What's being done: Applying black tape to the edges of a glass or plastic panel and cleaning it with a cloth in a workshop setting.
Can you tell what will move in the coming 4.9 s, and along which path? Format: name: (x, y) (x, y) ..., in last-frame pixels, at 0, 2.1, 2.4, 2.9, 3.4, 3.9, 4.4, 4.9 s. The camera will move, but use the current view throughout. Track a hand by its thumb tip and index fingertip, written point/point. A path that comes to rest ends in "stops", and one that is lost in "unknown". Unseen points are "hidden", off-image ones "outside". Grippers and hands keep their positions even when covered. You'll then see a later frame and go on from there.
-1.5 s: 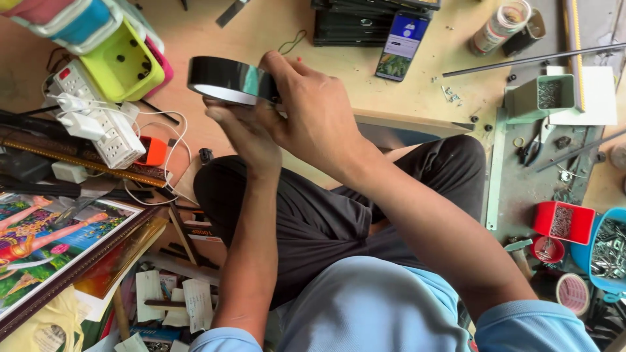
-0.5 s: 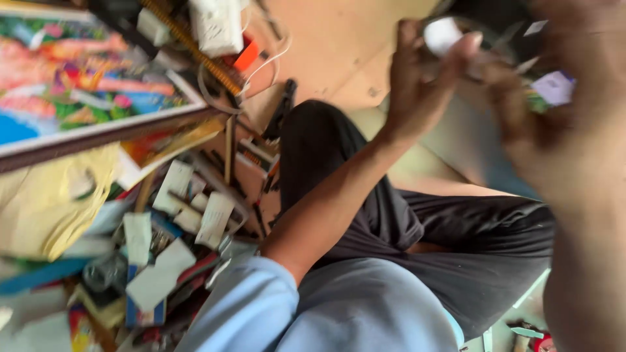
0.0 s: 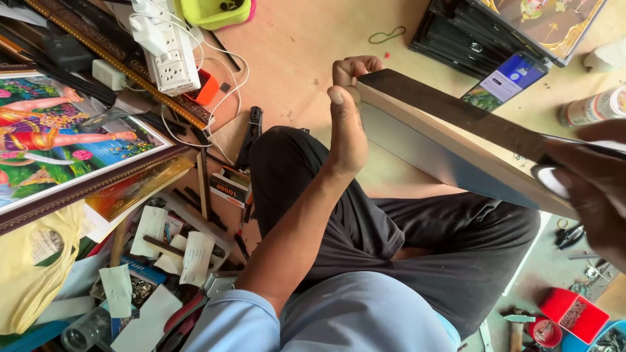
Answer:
black tape roll: (577, 176) outside outside outside outside outside outside outside
grey rectangular panel: (445, 152) (479, 170) (483, 171) (480, 170) (467, 160) (459, 160) (467, 165) (462, 162)
left hand: (332, 93)/(372, 81) (435, 136)/(442, 104) (439, 142)/(444, 111) (432, 150)/(445, 125) (516, 223)/(549, 182) (573, 249)/(622, 236) (554, 228)/(596, 213) (562, 238)/(622, 234)
right hand: (562, 173)/(550, 144) outside outside (614, 249)/outside (599, 241)/outside (593, 249)/outside (601, 256)/outside (600, 249)/outside

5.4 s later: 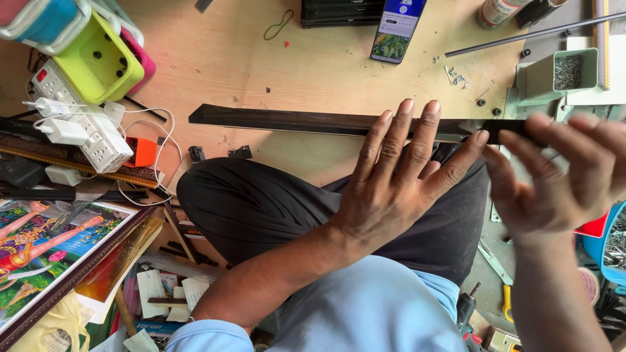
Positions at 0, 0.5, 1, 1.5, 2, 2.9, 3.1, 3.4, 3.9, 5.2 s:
black tape roll: (538, 133) (529, 129) (513, 127) (545, 128) (502, 137) (502, 137) (502, 137) (502, 137) (502, 137) (561, 107)
grey rectangular panel: (337, 125) (342, 127) (341, 124) (336, 128) (341, 129) (340, 130) (341, 132) (347, 132) (359, 133) (330, 107)
left hand: (442, 162)/(481, 137) (309, 148)/(275, 100) (200, 107)/(209, 109) (210, 101)/(211, 122) (208, 102)/(215, 124) (202, 105)/(220, 118) (201, 106)/(216, 91) (197, 108)/(211, 71) (187, 105)/(194, 61) (192, 80)/(220, 81)
right hand: (480, 148)/(504, 134) (469, 141)/(471, 136) (463, 140)/(463, 129) (436, 151)/(440, 136) (433, 148)/(453, 141) (331, 134)/(329, 127) (331, 136)/(331, 130) (299, 136)/(297, 124) (251, 129)/(238, 123) (377, 108)/(364, 87)

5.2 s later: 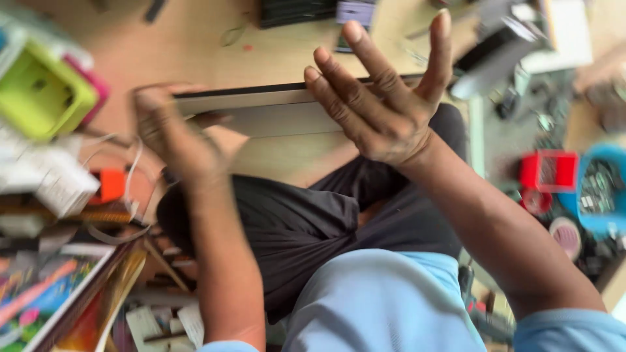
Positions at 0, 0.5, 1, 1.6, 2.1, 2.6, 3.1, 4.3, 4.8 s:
black tape roll: (495, 57) (488, 78) (495, 75) (506, 70) (516, 74) (520, 87) (534, 85) (540, 129) (512, 169)
grey rectangular panel: (293, 106) (276, 109) (297, 112) (334, 117) stops
yellow-handled scissors: (504, 268) (504, 268) (506, 255) (491, 260) (503, 250) (500, 255) (473, 201) (482, 223) (482, 223)
left hand: (145, 98)/(175, 95) (160, 104)/(179, 110) unknown
right hand: (334, 93)/(316, 74) (465, 119)/(473, 100) (533, 278)/(541, 267) (508, 291)/(507, 281) (522, 287)/(516, 275) (530, 316)/(513, 283) (483, 256)/(483, 240) (537, 172)/(594, 131) (490, 183)/(511, 185)

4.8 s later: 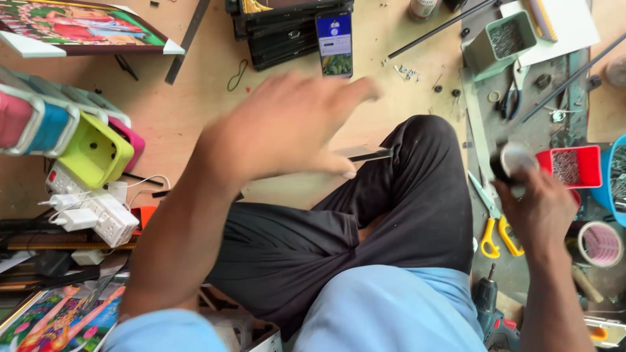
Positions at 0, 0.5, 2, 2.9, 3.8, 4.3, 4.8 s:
black tape roll: (515, 164) (522, 199) (516, 209) stops
grey rectangular panel: (347, 159) (278, 159) (376, 154) hidden (233, 169) (191, 159) (193, 160)
maroon and white checkered cloth: outside outside outside outside hidden hidden (584, 313)
grey striped rag: outside outside outside (525, 335) outside stops
left hand: (354, 172)/(381, 92) (342, 139)/(392, 132) (381, 123)/(388, 116) unknown
right hand: (490, 182)/(514, 182) (504, 222)/(523, 216) outside outside unknown

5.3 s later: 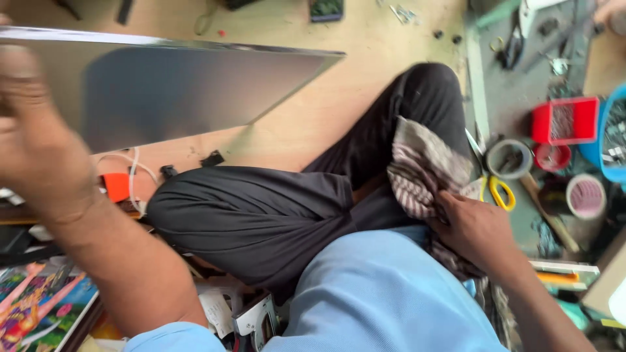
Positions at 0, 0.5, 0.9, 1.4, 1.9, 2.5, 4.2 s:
grey rectangular panel: (171, 90) (274, 75) (255, 94) hidden hidden (212, 95) (410, 47)
maroon and white checkered cloth: (426, 174) (17, 62) outside (215, 110) (279, 159) (344, 102) hidden
left hand: (25, 84)/(39, 54) (64, 71)/(36, 51) outside unknown
right hand: (430, 220)/(447, 199) (135, 95)/(68, 11) (97, 111)/(43, 38) (259, 112)/(263, 98) (314, 163)/(316, 154) (386, 62)/(359, 39) unknown

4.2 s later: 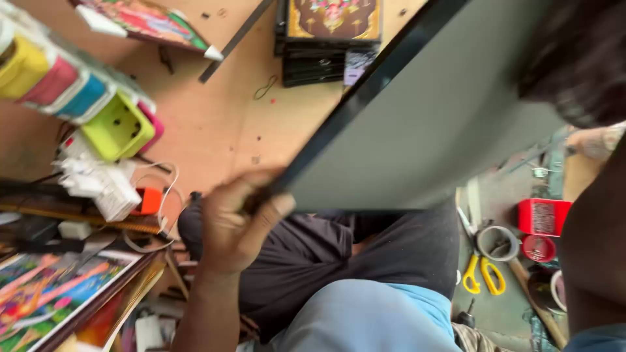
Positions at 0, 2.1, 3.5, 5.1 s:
black tape roll: (498, 242) (498, 242) (517, 230) hidden
grey rectangular panel: (430, 122) (373, 209) (390, 206) (371, 197)

